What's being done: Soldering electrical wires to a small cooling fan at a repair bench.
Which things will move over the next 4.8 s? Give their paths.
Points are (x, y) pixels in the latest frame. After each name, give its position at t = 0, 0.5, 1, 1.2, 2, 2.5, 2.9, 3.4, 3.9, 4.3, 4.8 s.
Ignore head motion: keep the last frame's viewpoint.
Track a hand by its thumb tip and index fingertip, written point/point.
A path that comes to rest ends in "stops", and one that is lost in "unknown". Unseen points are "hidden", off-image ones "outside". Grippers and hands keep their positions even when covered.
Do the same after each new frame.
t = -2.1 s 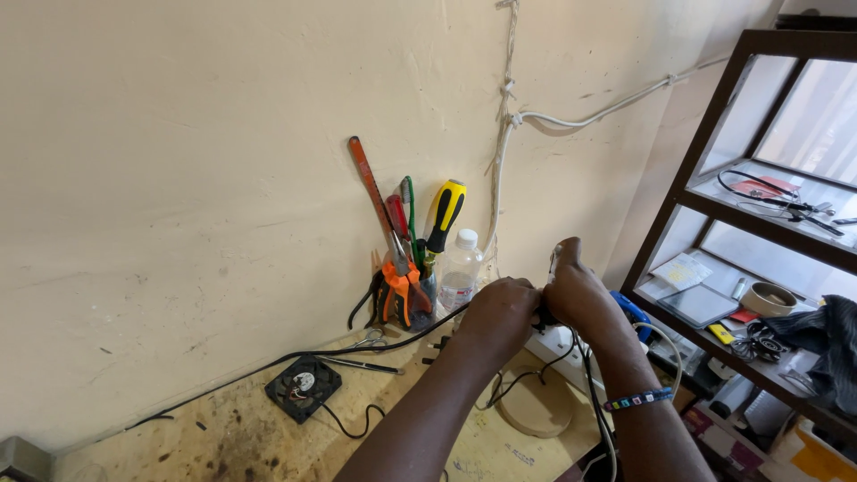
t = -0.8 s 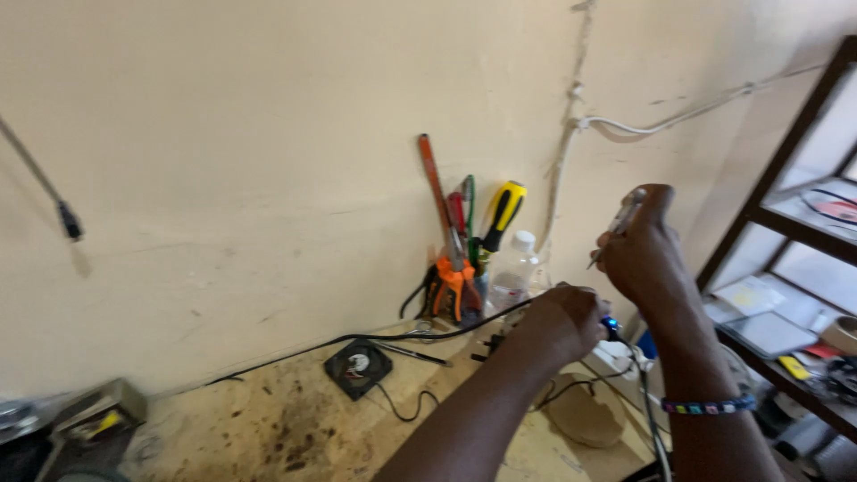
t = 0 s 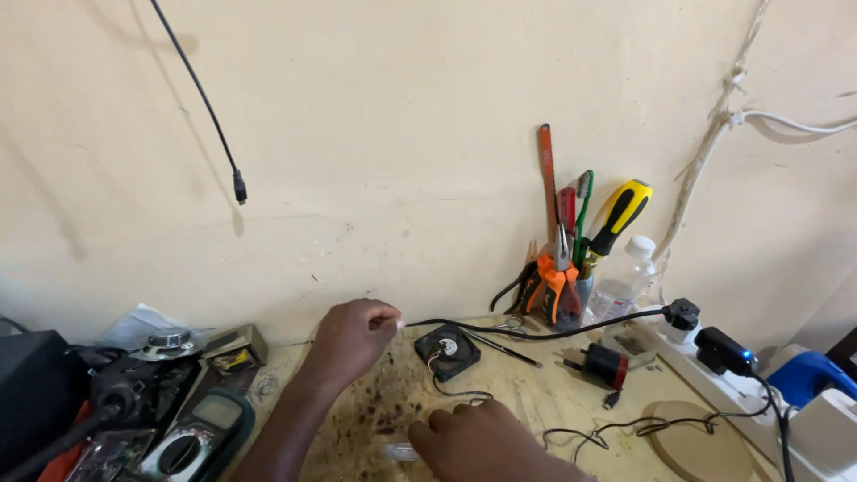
small black cooling fan: (447, 351) (447, 351) (446, 348) (447, 348) (411, 291) (419, 293) (430, 313) (424, 332) (418, 352) (425, 333) (410, 327)
clear-handled tester screwdriver: (402, 453) (386, 459) stops
left hand: (397, 319)/(401, 314) (407, 359)/(409, 328) (412, 363)/(405, 332) (415, 363)/(404, 326) (373, 320)/(366, 270) (377, 319)/(376, 285) (363, 307)/(369, 284) (344, 294)/(351, 281) (349, 295)/(354, 284) (339, 292)/(346, 280) (289, 265)/(307, 268)
right hand: (421, 479)/(429, 433) (419, 448)/(428, 435) (480, 355)/(431, 313) (475, 357)/(427, 308) (439, 318)/(413, 260) (452, 317)/(409, 268) (462, 330)/(412, 279) (462, 352)/(413, 308) (424, 381)/(386, 320) (429, 353)/(397, 295) (399, 344)/(394, 292)

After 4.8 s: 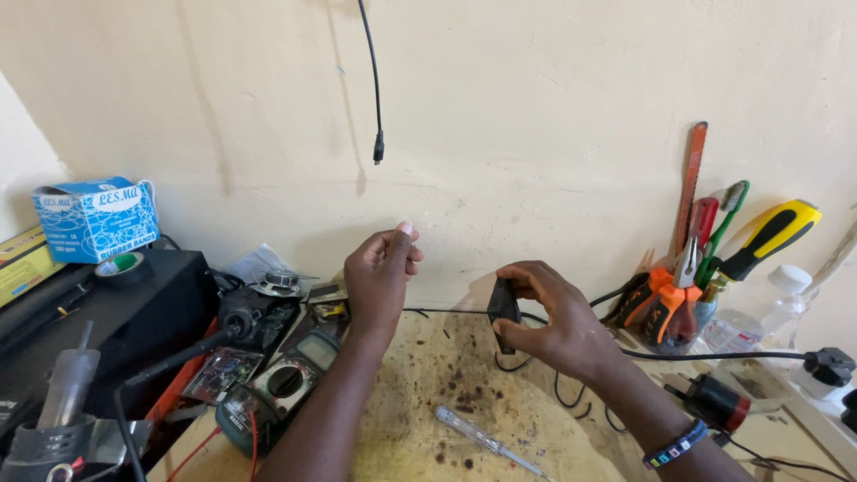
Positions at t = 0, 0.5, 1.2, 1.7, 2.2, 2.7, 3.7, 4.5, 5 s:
small black cooling fan: (503, 313) (515, 290) (503, 282) (512, 270) (524, 262) (510, 269) (491, 213) stops
left hand: (406, 230)/(417, 236) (516, 335)/(493, 260) (486, 312)/(483, 242) (486, 310)/(474, 249) (466, 269)/(471, 276) (469, 274)/(474, 261) (469, 240)/(462, 176) (474, 239)/(466, 183) (471, 239)/(466, 185)
right hand: (497, 327)/(498, 274) (517, 325)/(526, 251) (514, 321)/(517, 248) (513, 316)/(526, 240) (525, 303)/(546, 230) (516, 303)/(533, 235) (499, 249)/(521, 185) (515, 249)/(530, 185) (515, 246)/(529, 186)

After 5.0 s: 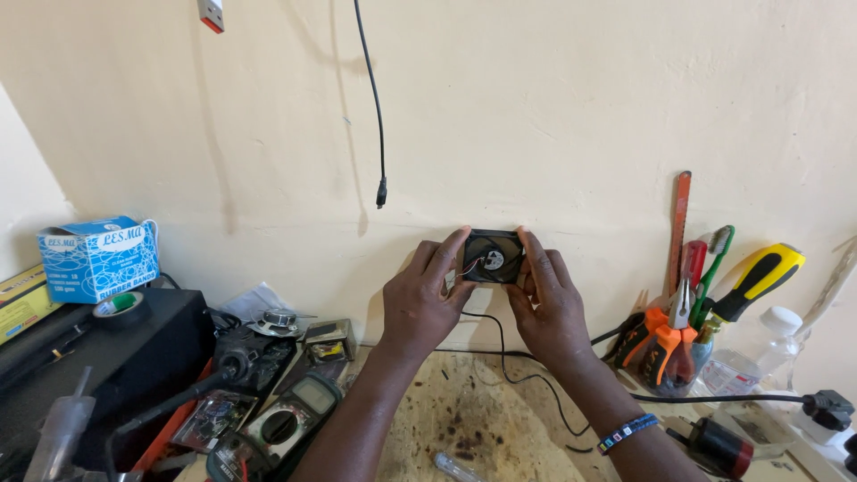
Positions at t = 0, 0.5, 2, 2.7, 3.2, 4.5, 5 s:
small black cooling fan: (493, 257) (494, 257) (494, 263) (490, 269) (489, 269) (485, 273) (495, 281)
left hand: (470, 279)/(465, 227) (472, 280)/(466, 227) (474, 291)/(466, 232) (472, 298)/(462, 232) (478, 299)/(462, 232) (490, 302)/(473, 230) (525, 327)/(506, 252)
right hand: (513, 286)/(525, 228) (512, 288)/(526, 229) (510, 294)/(526, 232) (506, 303)/(519, 236) (508, 306)/(520, 236) (495, 309)/(514, 233) (511, 287)/(506, 227)

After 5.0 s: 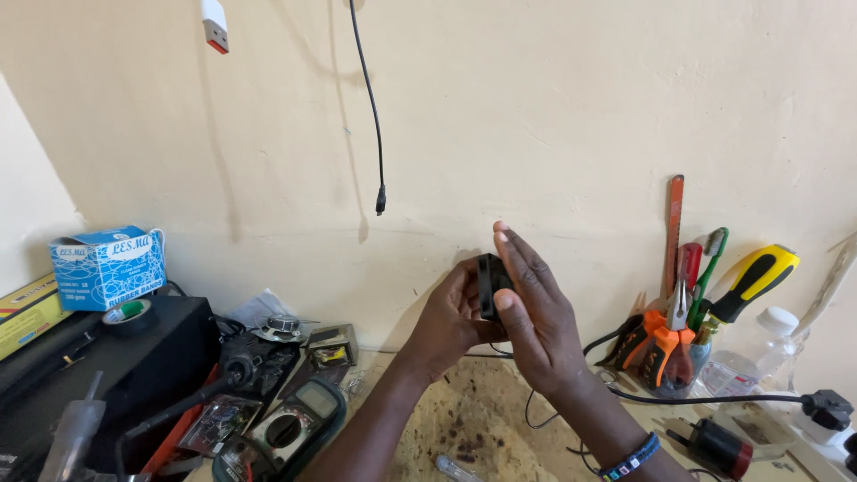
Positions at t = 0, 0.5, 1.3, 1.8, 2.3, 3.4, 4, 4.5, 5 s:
small black cooling fan: (491, 287) (479, 291) (476, 283) (476, 288) (489, 297) (513, 319) stops
left hand: (521, 331)/(502, 258) (495, 325)/(501, 262) (481, 315)/(465, 233) (503, 350)/(489, 243) (511, 349)/(505, 261) (529, 370)/(534, 282) stops
right hand: (505, 293)/(500, 234) (532, 272)/(522, 225) (498, 320)/(501, 250) (492, 325)/(498, 254) (531, 271)/(497, 246) (556, 246)/(490, 280) (552, 247)/(492, 281) (551, 248)/(492, 281) (545, 252)/(493, 280)

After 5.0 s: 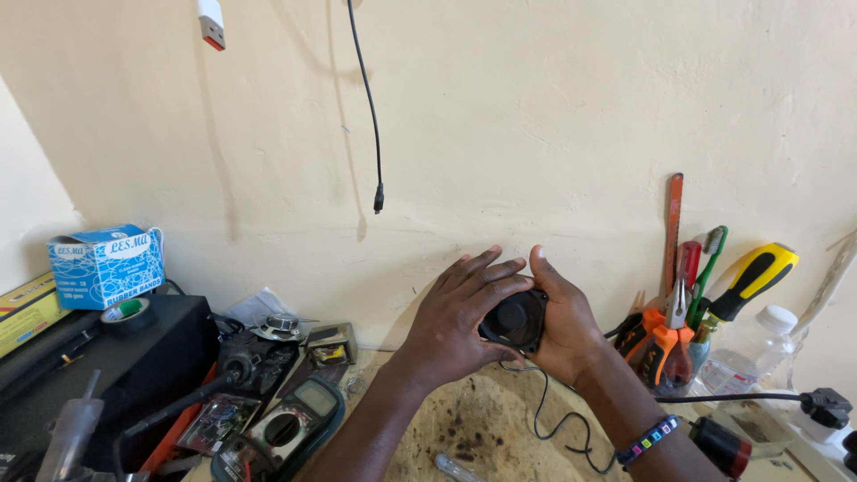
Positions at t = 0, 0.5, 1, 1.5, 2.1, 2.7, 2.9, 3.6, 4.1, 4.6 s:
small black cooling fan: (513, 319) (531, 349) (530, 349) (525, 312) (519, 295) (517, 304) (518, 305) (499, 293) (490, 287) (488, 280)
left hand: (529, 371)/(534, 278) (563, 382)/(559, 288) (562, 387)/(558, 286) (529, 353)/(519, 260) (538, 335)/(504, 243) (530, 342)/(516, 247) (532, 345)/(518, 246) (511, 322)/(494, 249) (501, 316)/(487, 242) (449, 253)/(461, 239)
right hand: (545, 250)/(493, 278) (535, 256)/(498, 270) (529, 258)/(491, 271) (547, 252)/(503, 276) (564, 254)/(507, 232) (545, 258)/(498, 239) (547, 257)/(498, 238) (528, 255)/(488, 232) (517, 266)/(506, 241) (518, 258)/(509, 238)

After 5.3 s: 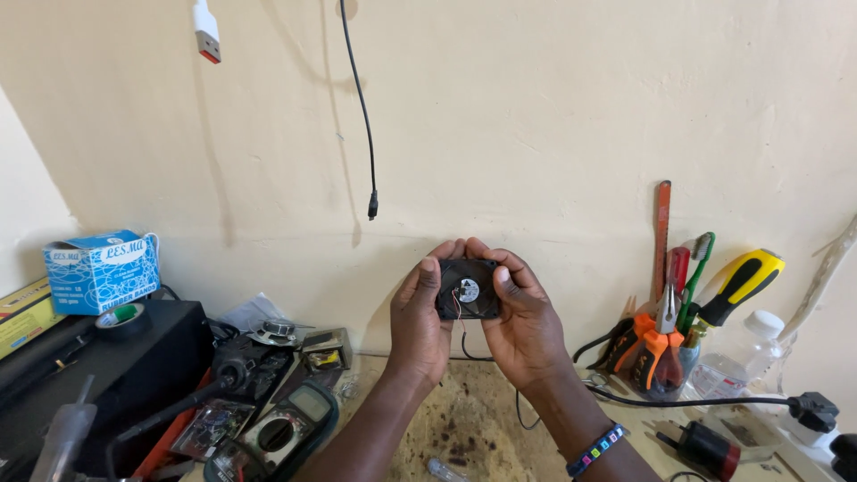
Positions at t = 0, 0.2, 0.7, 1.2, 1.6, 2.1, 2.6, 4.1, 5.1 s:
small black cooling fan: (467, 289) (468, 289) (469, 290) (469, 290) (469, 290) (471, 290) (471, 290) (462, 289) (471, 242)
left hand: (429, 261)/(447, 244) (427, 264)/(448, 248) (429, 263)/(449, 249) (431, 264)/(450, 250) (430, 264)/(450, 250) (431, 265)/(451, 250) (431, 264)/(451, 250) (423, 260)/(444, 250) (416, 253)/(420, 234)
right hand: (500, 268)/(490, 252) (502, 270)/(492, 254) (505, 270)/(493, 255) (505, 271)/(494, 256) (505, 271)/(493, 255) (506, 271)/(494, 255) (507, 270)/(494, 256) (493, 273)/(482, 249) (485, 275)/(492, 215)

